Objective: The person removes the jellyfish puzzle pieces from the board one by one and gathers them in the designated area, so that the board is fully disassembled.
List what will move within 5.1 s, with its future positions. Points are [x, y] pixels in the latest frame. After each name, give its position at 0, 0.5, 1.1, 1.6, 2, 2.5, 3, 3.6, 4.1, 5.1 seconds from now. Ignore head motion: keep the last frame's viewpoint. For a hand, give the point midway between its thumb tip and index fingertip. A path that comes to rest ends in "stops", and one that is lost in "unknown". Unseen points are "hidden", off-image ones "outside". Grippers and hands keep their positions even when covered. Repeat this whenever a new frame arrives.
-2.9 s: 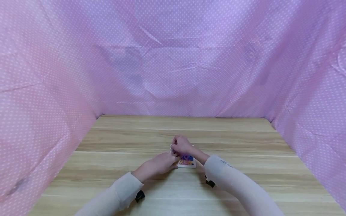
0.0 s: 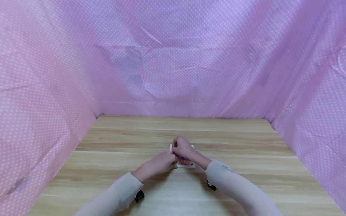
light blue and pink corner puzzle piece: hidden [175, 148] [174, 148] [175, 147] [176, 145] [188, 140] [203, 145] stops
right hand: [172, 151] [173, 149] [173, 149] [174, 148] [175, 146] [188, 139] [203, 144] [204, 146] [188, 143] [176, 152]

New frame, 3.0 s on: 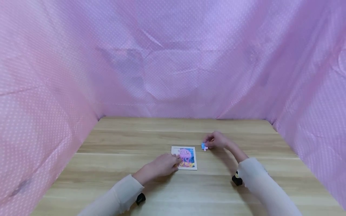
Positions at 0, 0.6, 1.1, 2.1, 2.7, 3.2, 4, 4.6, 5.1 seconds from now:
pink jellyfish head puzzle piece: [184, 151] [184, 151] [184, 151] [184, 151] [183, 151] [183, 149] [183, 146] [194, 143] [210, 146]
right hand: [204, 145] [205, 147] [190, 144] [178, 153] [178, 153] [178, 152] [181, 148] [194, 143] [210, 145]

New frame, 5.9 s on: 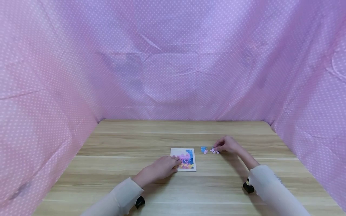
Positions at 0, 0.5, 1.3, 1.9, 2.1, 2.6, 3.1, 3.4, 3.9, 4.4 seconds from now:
blue corner puzzle piece with pink patch: [190, 153] [190, 153] [190, 153] [190, 153] [190, 153] [190, 153] [189, 151] [190, 151] [192, 148] [204, 148]
right hand: [214, 150] [215, 151] [204, 145] [188, 150] [186, 153] [185, 153] [186, 153] [188, 154] [191, 149] [204, 146]

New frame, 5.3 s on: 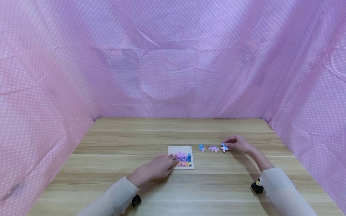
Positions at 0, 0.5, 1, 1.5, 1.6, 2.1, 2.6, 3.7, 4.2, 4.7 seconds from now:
right hand: [224, 146] [224, 147] [223, 148] [221, 144] [219, 143] [206, 143] [191, 150] [186, 160] stops

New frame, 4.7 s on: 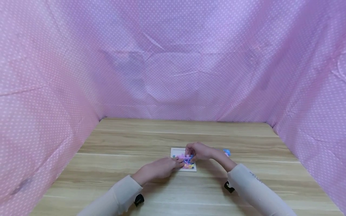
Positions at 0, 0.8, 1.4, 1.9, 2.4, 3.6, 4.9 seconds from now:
purple and dark blue edge puzzle piece: [191, 158] [196, 152] [212, 155] [224, 159] [229, 160] stops
right hand: [188, 160] [194, 153] [212, 155] [225, 158] [230, 161] [210, 154] [181, 161]

